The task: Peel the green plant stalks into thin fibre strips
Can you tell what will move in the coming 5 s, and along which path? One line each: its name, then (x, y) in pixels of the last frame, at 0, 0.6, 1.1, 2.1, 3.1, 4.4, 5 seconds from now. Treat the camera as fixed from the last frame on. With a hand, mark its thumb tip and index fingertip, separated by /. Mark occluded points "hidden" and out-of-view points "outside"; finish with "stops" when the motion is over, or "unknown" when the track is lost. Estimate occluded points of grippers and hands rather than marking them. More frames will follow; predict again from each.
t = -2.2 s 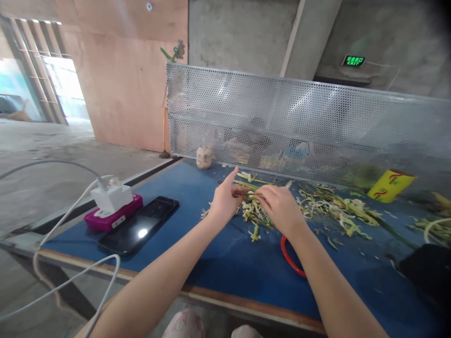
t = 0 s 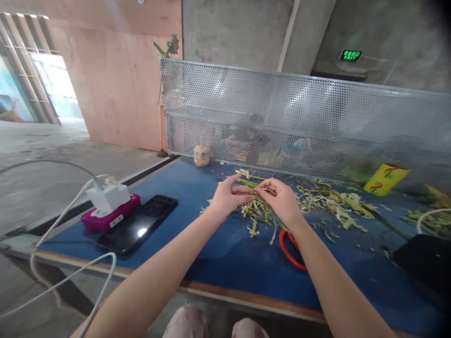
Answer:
left hand: (258, 199)/(242, 175) (257, 196)/(239, 173) (252, 192)/(238, 173) (251, 201)/(243, 172) (256, 198)/(248, 180) (251, 198)/(234, 179) (248, 202)/(235, 179)
right hand: (257, 190)/(259, 191) (258, 188)/(261, 188) (254, 194)/(250, 195) (261, 194)/(257, 197) (256, 190)/(255, 184) (257, 194)/(260, 198) (251, 199)/(254, 202)

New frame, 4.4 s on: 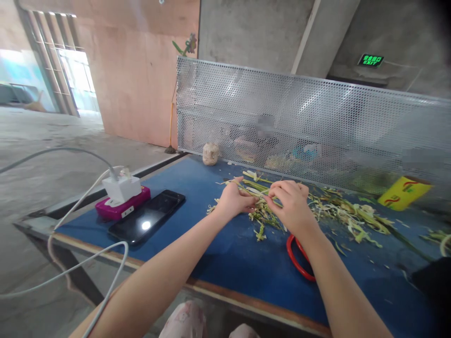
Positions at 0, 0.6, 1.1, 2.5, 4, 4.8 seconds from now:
green plant stalk with peeled strips: (261, 193) (256, 195) (257, 193) (253, 192) (254, 187) (261, 180)
left hand: (261, 200)/(243, 179) (257, 203)/(244, 179) (258, 199)/(245, 181) (256, 190)/(248, 184) (253, 185)/(247, 174) (260, 182)/(257, 175)
right hand: (267, 196)/(270, 200) (260, 201)/(263, 204) (264, 200)/(262, 202) (256, 202)/(266, 206) (272, 192)/(271, 194) (263, 185)/(254, 182)

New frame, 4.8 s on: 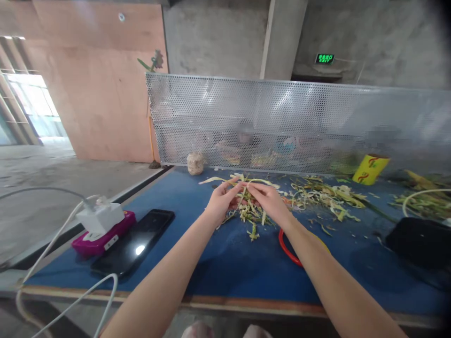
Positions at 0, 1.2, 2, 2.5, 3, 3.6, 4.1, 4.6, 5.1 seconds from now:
green plant stalk with peeled strips: (245, 183) (243, 194) (245, 190) stops
left hand: (243, 185)/(241, 179) (251, 198)/(247, 186) (247, 194)/(244, 185) (245, 195)/(239, 182) (250, 205)/(246, 187) (250, 203)/(237, 186) (252, 202)/(238, 184) (246, 191)/(233, 175) (246, 190)/(230, 164)
right hand: (247, 187)/(239, 186) (248, 196)/(247, 195) (248, 191)/(245, 192) (249, 196)/(246, 191) (248, 191)/(243, 195) (251, 198)/(245, 193) (248, 198)/(246, 201) (247, 193)/(251, 203) (246, 192)/(250, 200)

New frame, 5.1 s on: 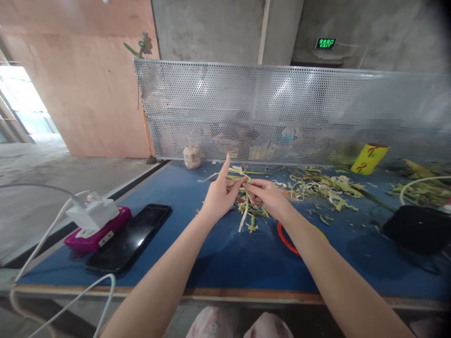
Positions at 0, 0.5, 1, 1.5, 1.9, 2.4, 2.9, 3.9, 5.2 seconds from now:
left hand: (244, 183)/(227, 156) (248, 189)/(224, 162) (251, 199)/(229, 167) (249, 187)/(236, 163) (248, 189)/(233, 165) (250, 185)/(240, 171) (244, 182)/(239, 173) (249, 191)/(223, 164) (245, 185)/(218, 163)
right hand: (244, 185)/(248, 193) (249, 180)/(249, 187) (250, 179)/(250, 184) (247, 178)/(249, 181) (247, 181)/(247, 182) (247, 182)/(246, 182) (247, 179)/(245, 183) (249, 180)/(248, 189) (250, 181)/(251, 169)

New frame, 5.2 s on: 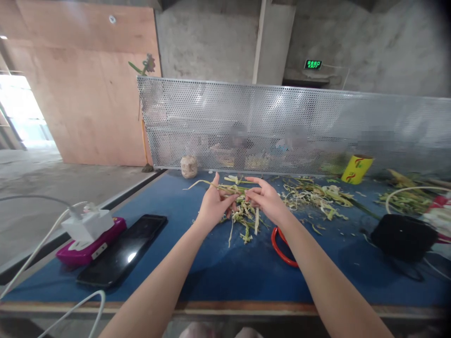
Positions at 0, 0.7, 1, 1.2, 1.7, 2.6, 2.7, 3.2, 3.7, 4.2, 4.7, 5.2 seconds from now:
left hand: (240, 196)/(215, 174) (242, 202)/(217, 178) (244, 199)/(218, 178) (245, 200)/(220, 180) (242, 198)/(216, 180) (237, 192)/(210, 176) (237, 192)/(211, 177) (240, 201)/(214, 181) (241, 202)/(210, 178) (240, 195)/(220, 172) (239, 192)/(222, 171) (232, 186)/(210, 170)
right hand: (245, 191)/(245, 180) (239, 193)/(244, 202) (239, 193)/(239, 197) (241, 192)/(244, 195) (241, 192)/(241, 200) (239, 195)/(236, 199) (239, 194)/(235, 197) (240, 194)/(238, 194) (241, 192)/(238, 194) (240, 194)/(238, 192) (238, 193)/(237, 195) (242, 189)/(240, 191)

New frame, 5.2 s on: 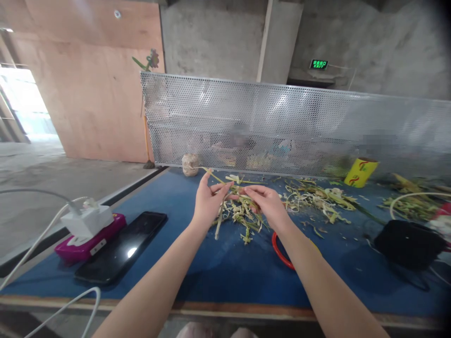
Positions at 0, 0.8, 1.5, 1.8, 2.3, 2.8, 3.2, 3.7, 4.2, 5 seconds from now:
left hand: (234, 186)/(212, 169) (238, 192)/(223, 177) (238, 193)/(227, 178) (239, 194)/(229, 181) (239, 193)/(231, 184) (233, 192)/(226, 182) (236, 191)/(223, 176) (241, 199)/(222, 178) (235, 203)/(222, 175) (243, 211)/(235, 184)
right hand: (244, 189)/(241, 192) (242, 193)/(242, 193) (240, 197)/(243, 195) (240, 196)/(243, 195) (241, 196)/(245, 195) (239, 205)/(234, 201) (243, 194)/(242, 194) (241, 196)/(245, 198) (246, 199)/(242, 201) (248, 200)/(241, 198)

